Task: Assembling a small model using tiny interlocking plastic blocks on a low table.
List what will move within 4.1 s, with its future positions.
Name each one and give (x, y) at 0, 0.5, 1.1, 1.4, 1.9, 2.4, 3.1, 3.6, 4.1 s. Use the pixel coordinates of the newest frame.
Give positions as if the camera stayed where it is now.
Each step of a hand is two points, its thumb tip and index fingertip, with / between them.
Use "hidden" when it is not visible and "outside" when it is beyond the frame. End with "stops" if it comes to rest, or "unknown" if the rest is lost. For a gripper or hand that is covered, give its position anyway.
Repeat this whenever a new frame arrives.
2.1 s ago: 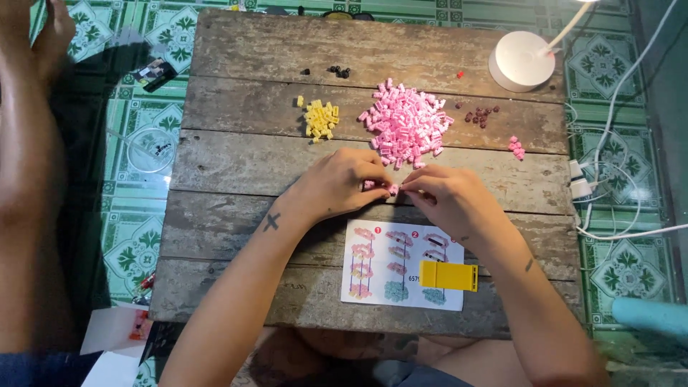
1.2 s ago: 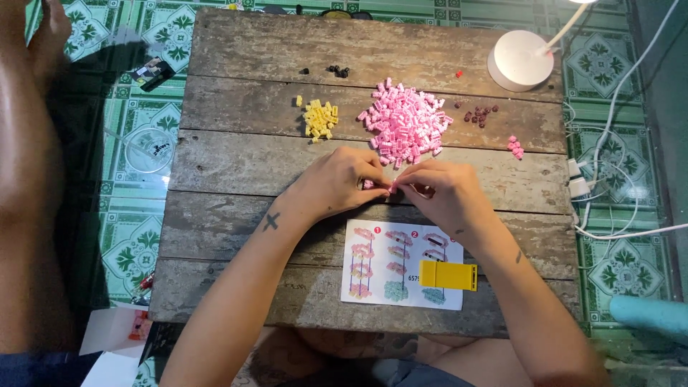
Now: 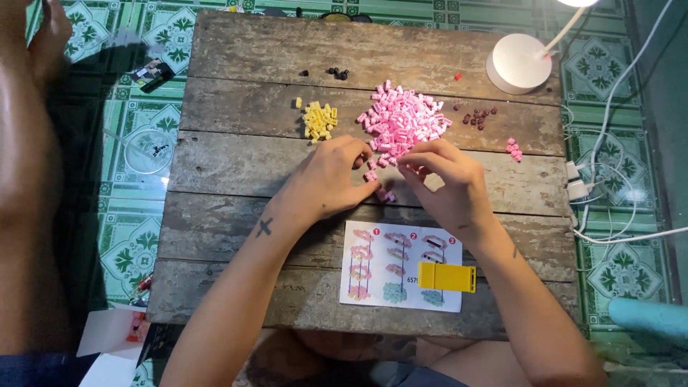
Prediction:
small pink block cluster: (371, 174) (371, 181) (376, 182) (391, 173) (400, 166) (400, 167) (381, 156) (355, 157) (354, 158)
left hand: (378, 183)/(370, 163) (373, 190)/(370, 175) (376, 191)/(376, 180) (386, 180)/(391, 170) (394, 173)/(399, 158) (396, 175)/(400, 159) (378, 162)/(380, 148) (350, 162)/(354, 159) (348, 155)/(355, 153)
right hand: (403, 168)/(397, 162) (401, 177)/(394, 163) (400, 179)/(391, 167) (400, 177)/(394, 161) (406, 171)/(403, 154) (404, 174)/(404, 156) (407, 160)/(402, 146) (406, 165)/(401, 165) (397, 186)/(394, 179)

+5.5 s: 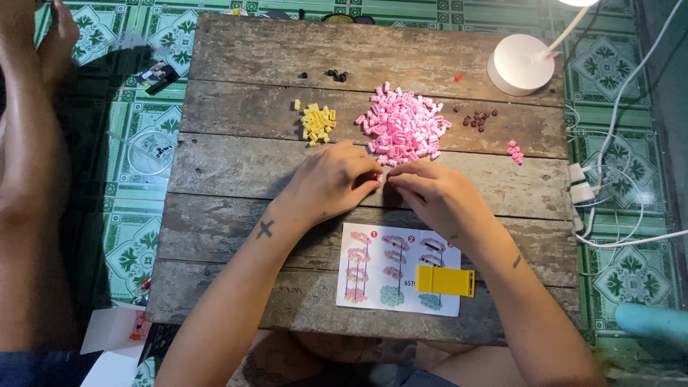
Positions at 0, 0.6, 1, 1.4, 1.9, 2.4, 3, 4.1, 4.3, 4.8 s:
small pink block cluster: (383, 176) (384, 178) (384, 177) (385, 177) (385, 179) (384, 173) (398, 170) (403, 170) (401, 168) (400, 174)
left hand: (376, 184)/(377, 174) (378, 184)/(377, 183) (378, 184)/(377, 183) (378, 183)/(377, 183) (377, 184)/(375, 182) (380, 179)/(385, 173) (394, 176)/(401, 159) (396, 177)/(402, 160) (395, 176)/(403, 161) (396, 179)/(404, 166)
right hand: (398, 190)/(389, 180) (392, 185)/(387, 179) (393, 184)/(388, 178) (393, 184)/(387, 178) (415, 173)/(408, 168) (425, 181)/(424, 172) (402, 177)/(403, 160) stops

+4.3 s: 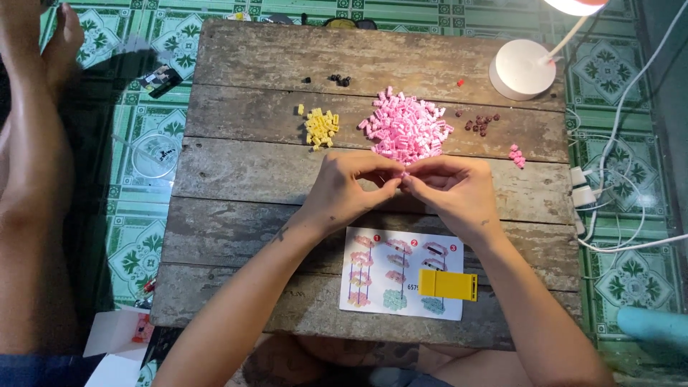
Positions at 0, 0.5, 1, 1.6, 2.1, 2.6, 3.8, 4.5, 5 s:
pink block assembly: hidden hidden (356, 195) (388, 189) (396, 180) (397, 179) stops
small pink block cluster: (404, 174) (402, 181) (363, 170) (375, 163) hidden hidden hidden hidden hidden
left hand: (398, 183)/(406, 168) (399, 185)/(407, 173) (351, 167)/(352, 167) (374, 170)/(379, 156) (395, 182)/(399, 152) stops
right hand: (403, 184)/(404, 167) (401, 187)/(405, 169) (406, 185)/(403, 172) (392, 190)/(390, 177) (399, 181)/(402, 166) (393, 185)/(402, 172) (399, 176)/(409, 170) stops

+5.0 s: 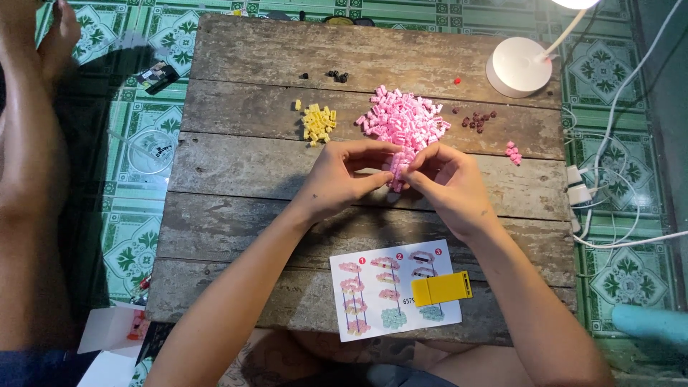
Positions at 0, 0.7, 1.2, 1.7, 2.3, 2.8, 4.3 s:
pink block assembly: (398, 172) (397, 172) (352, 189) (346, 197) (347, 194) (352, 200) (357, 202)
left hand: (394, 177)/(399, 146) (396, 178)/(397, 148) (347, 190)/(354, 167) (339, 216)/(347, 192) (345, 214)/(351, 194) (353, 221)/(349, 201) (352, 223)/(352, 204)
right hand: (396, 176)/(405, 167) (392, 174)/(407, 173) (402, 163)/(406, 158) (387, 165)/(380, 158) (386, 175)/(379, 172) (377, 202)/(372, 193) (369, 202)/(363, 192)

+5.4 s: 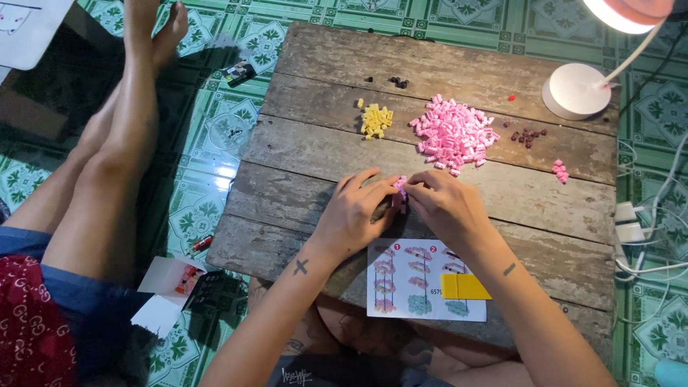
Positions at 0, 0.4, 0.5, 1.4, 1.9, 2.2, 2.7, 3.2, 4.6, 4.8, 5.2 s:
right hand: (412, 198)/(407, 188) (433, 183)/(425, 173) (444, 166)/(438, 158) (428, 206)/(423, 200) (412, 209)/(409, 201) stops

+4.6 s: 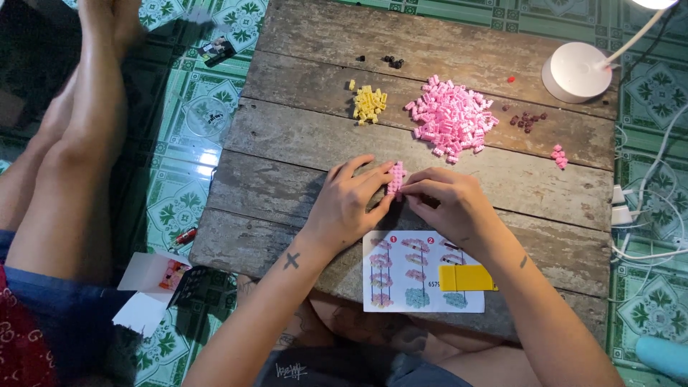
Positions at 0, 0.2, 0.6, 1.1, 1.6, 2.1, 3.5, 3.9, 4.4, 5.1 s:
small pink block piece: hidden hidden hidden hidden hidden (446, 141) (452, 137) (453, 138) (452, 141) (435, 131)
left hand: (390, 197)/(393, 181) (390, 197)/(393, 181) (390, 197)/(393, 179) (391, 195)/(398, 182) (392, 196)/(398, 180) (396, 182)/(401, 163) (448, 145)/(454, 128) (448, 146)/(456, 130) (446, 149)/(455, 134) (431, 130)/(443, 113)
right hand: (407, 200)/(405, 192) (407, 200)/(405, 190) (407, 202)/(405, 192) (408, 202)/(402, 190) (436, 147)/(435, 141) (447, 144)/(446, 136) (450, 143)/(454, 127) (450, 144)/(453, 130) (450, 147)/(452, 132) (439, 146)/(440, 137)

